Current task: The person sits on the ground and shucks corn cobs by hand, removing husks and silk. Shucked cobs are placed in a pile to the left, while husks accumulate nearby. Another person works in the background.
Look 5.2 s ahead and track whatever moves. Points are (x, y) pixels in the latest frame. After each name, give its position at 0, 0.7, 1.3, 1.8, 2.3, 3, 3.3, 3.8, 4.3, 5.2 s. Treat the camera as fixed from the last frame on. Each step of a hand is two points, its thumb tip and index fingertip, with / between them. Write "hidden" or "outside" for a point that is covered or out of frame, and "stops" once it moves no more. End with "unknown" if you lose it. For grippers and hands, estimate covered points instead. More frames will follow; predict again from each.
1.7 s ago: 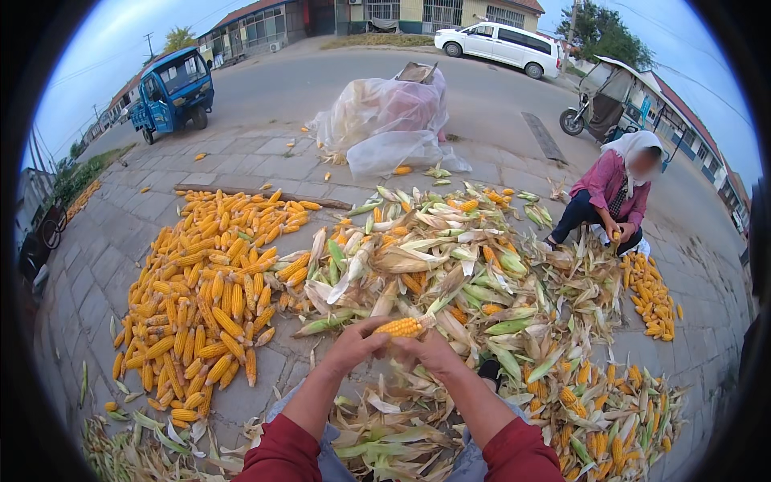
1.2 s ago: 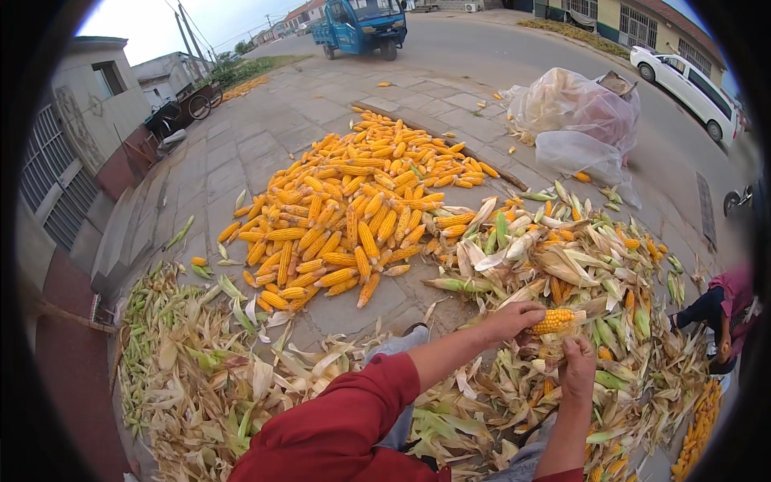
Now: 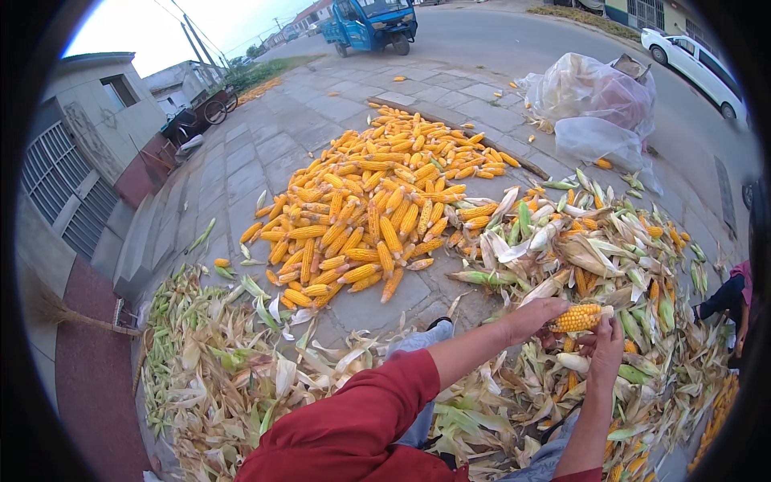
short yellow corn cob: (579, 318) (549, 297) (552, 296) (512, 279) hidden hidden hidden hidden hidden hidden
large ear of corn with reddish core: (573, 361) (573, 361) (573, 361) (573, 361) (573, 361) (573, 361) (573, 361) (572, 362) (564, 372) (602, 331)
left hand: (566, 302)/(572, 319) (549, 272)/(558, 278) (560, 293)/(557, 280) (521, 263)/(522, 259) (521, 278)/(526, 258) (702, 410)/(712, 402) (585, 341)/(581, 339) (557, 367)/(559, 345) (553, 370)/(541, 376) (553, 375)/(558, 345)
right hand: (607, 316)/(599, 317) (584, 319)/(568, 333) (542, 333)/(537, 349) (525, 356)/(525, 355) (508, 360)/(509, 356) (537, 373)/(540, 357) (532, 425)/(534, 415) (546, 435)/(549, 425) (545, 419)/(553, 409) (626, 307)/(629, 297)

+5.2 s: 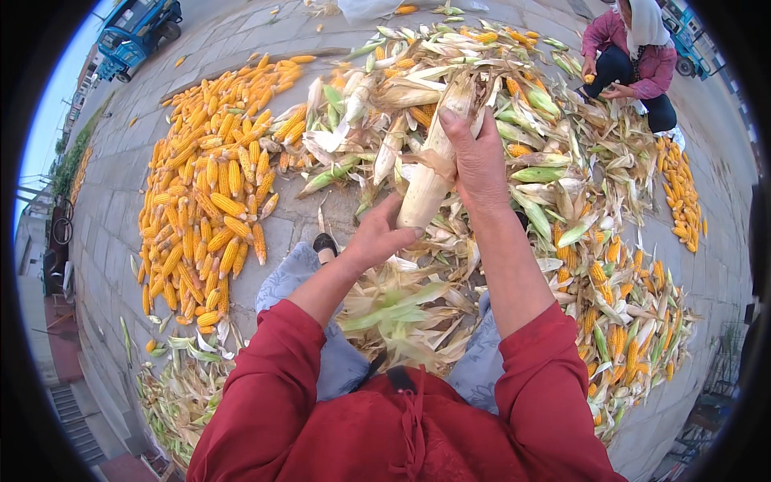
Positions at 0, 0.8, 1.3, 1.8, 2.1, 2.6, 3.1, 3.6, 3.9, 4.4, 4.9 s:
large ear of corn with reddish core: (438, 154) (407, 158) (436, 161) (424, 150) (370, 143) (323, 143) (397, 141) (387, 143) (369, 152) (342, 178) (380, 177)
left hand: (423, 231)/(413, 196) (427, 218)/(410, 176) (430, 215)/(404, 172) (417, 187)/(407, 168) (373, 155)/(391, 148) (345, 127)/(337, 127) (416, 176)/(390, 138) (396, 156)/(395, 135) (346, 131)/(378, 125) (329, 127)/(349, 126) (403, 167)/(397, 148)
right hand: (441, 113)/(449, 101) (439, 121)/(425, 117) (465, 135)/(455, 123) (448, 136)/(443, 127) (429, 137)/(424, 127) (354, 291)/(357, 293) (417, 133)/(417, 144) (430, 136)/(420, 136) (416, 146)/(404, 142) (372, 278)/(361, 282) (409, 144)/(417, 140)

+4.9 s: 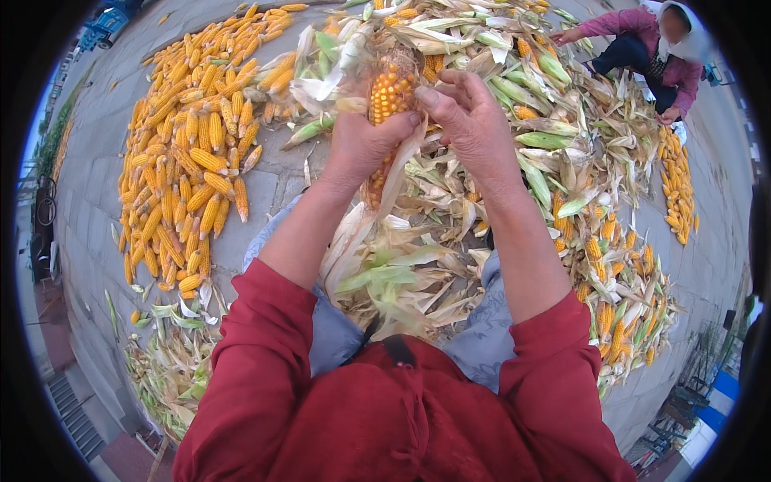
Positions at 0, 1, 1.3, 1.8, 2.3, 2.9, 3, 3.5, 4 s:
large ear of corn with reddish core: (385, 127) (380, 114) (368, 109) (310, 118) (391, 150) (347, 118) (314, 109) (358, 121) (317, 120)
bunch of pale corn husks: hidden hidden hidden (372, 219) (363, 249) (390, 237) (378, 221) (396, 243) (357, 257)
left hand: (414, 117)/(406, 95) (359, 87)/(384, 75) (368, 91)/(389, 86) (281, 70)/(297, 68) (412, 137)/(404, 76) (311, 72)/(344, 67) (273, 67)/(301, 60) (336, 65)/(334, 61) (273, 67)/(309, 60)
right hand: (427, 90)/(432, 88) (438, 87)/(429, 79) (434, 91)/(423, 78) (392, 280)/(382, 276) (422, 96)/(421, 87) (404, 147)/(401, 161) (392, 190)/(394, 204) (375, 154)/(407, 117) (347, 226)/(341, 193)

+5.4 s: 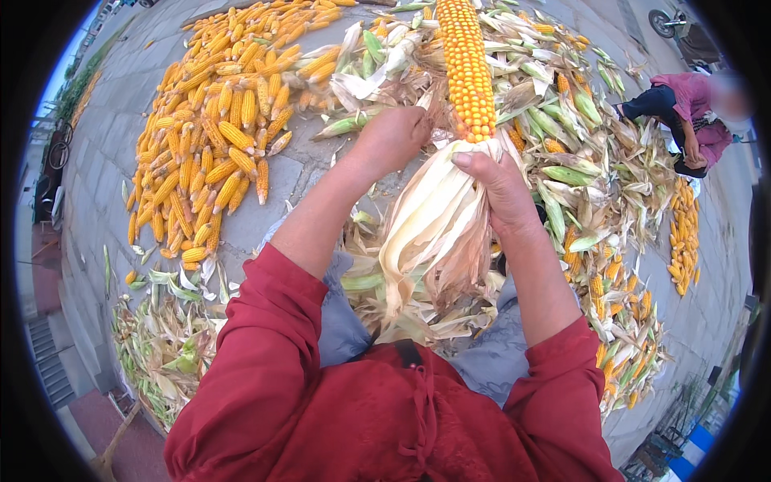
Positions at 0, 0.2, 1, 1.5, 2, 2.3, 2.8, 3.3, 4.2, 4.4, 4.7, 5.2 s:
large ear of corn with reddish core: (465, 66) (507, 60) (451, 59) (404, 92) (372, 77) (372, 85) (388, 97) (349, 77) (392, 105) (404, 102) (402, 113) (405, 115)
bunch of pale corn husks: (440, 229) (448, 208) (455, 234) (460, 192) (413, 226) (423, 233) (411, 217) (419, 203) (439, 213) (422, 243) (387, 247) (422, 244)
left hand: (432, 127)/(424, 127) (420, 174)/(424, 148) (447, 175)/(457, 149) (417, 91)/(413, 86) (374, 67)/(405, 65) (375, 65)/(392, 68) (408, 75)/(397, 67) (372, 61)/(350, 57) (401, 75)/(396, 69) (413, 78)/(420, 82) (410, 81)/(421, 83) (430, 95)/(425, 98)
right hand: (459, 156)/(454, 142) (490, 142)/(479, 124) (467, 169)/(450, 147) (433, 182)/(462, 152) (432, 173)/(427, 149) (420, 183)/(421, 166) (404, 186)/(416, 189) (434, 162)/(445, 164) (457, 124)/(461, 106) (408, 163)/(422, 115) (399, 188)/(382, 158) (403, 196)/(406, 178)

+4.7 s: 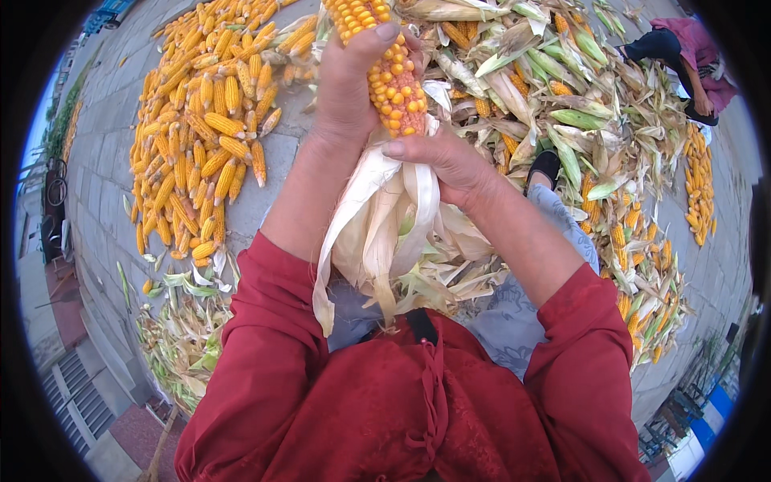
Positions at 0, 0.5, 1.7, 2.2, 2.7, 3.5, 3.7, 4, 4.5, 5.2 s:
large ear of corn with reddish core: (379, 63) (387, 66) (415, 126) (357, 62) (387, 77) (386, 63) (382, 63) (398, 87) (412, 86) (486, 52)
bunch of pale corn husks: (385, 217) (430, 208) (437, 209) (425, 188) (426, 184) (423, 216) (408, 196) (415, 223) (464, 188) (456, 202)
left hand: (381, 26)/(397, 28) (410, 39)/(407, 44) (421, 53)/(427, 63) (348, 25)/(362, 28) (395, 30)/(393, 23) (419, 48)/(396, 38) (407, 42)/(397, 37) (404, 51)/(416, 47) (439, 61)/(451, 74) (491, 117)/(463, 80)
right hand: (389, 148)/(368, 117) (398, 156)/(400, 136) (398, 177)/(413, 158) (399, 154)/(405, 150) (437, 106)/(437, 69) (390, 158)/(400, 133) (388, 143)/(391, 113) (392, 168)/(394, 154) (420, 233)/(409, 203) (486, 32)/(489, 29)

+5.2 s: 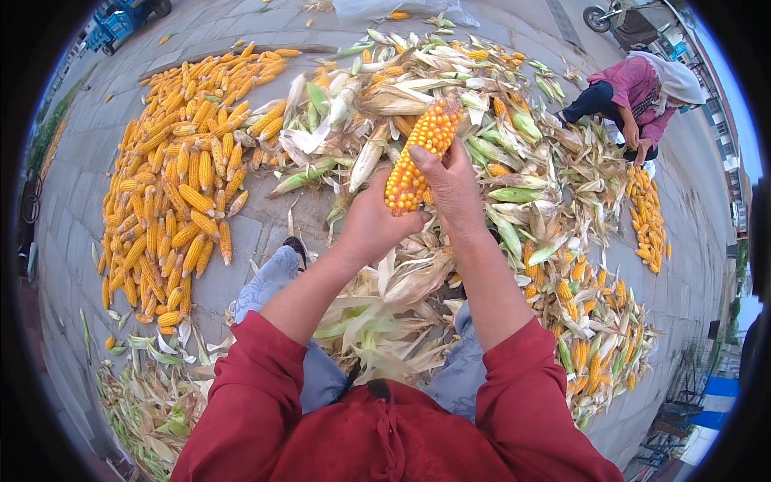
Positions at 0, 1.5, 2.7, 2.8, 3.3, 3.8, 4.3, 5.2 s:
small yellow corn cob with silk: hidden hidden (425, 201) (422, 208) (407, 235) (415, 209) (395, 166) (384, 176)
left hand: (426, 213)/(405, 181) (274, 149)/(282, 153) (430, 196)/(424, 200) (424, 208)/(423, 209) (405, 244)/(407, 234) (382, 199)/(396, 181) (391, 172)/(392, 174) (351, 186)/(345, 135)
right hand: (422, 143)/(427, 134) (426, 157)/(421, 156) (439, 316)/(433, 286) (437, 318)/(432, 287) (444, 280)/(447, 246) (433, 237)/(439, 227) (400, 201)/(418, 198) (400, 194)/(400, 207)

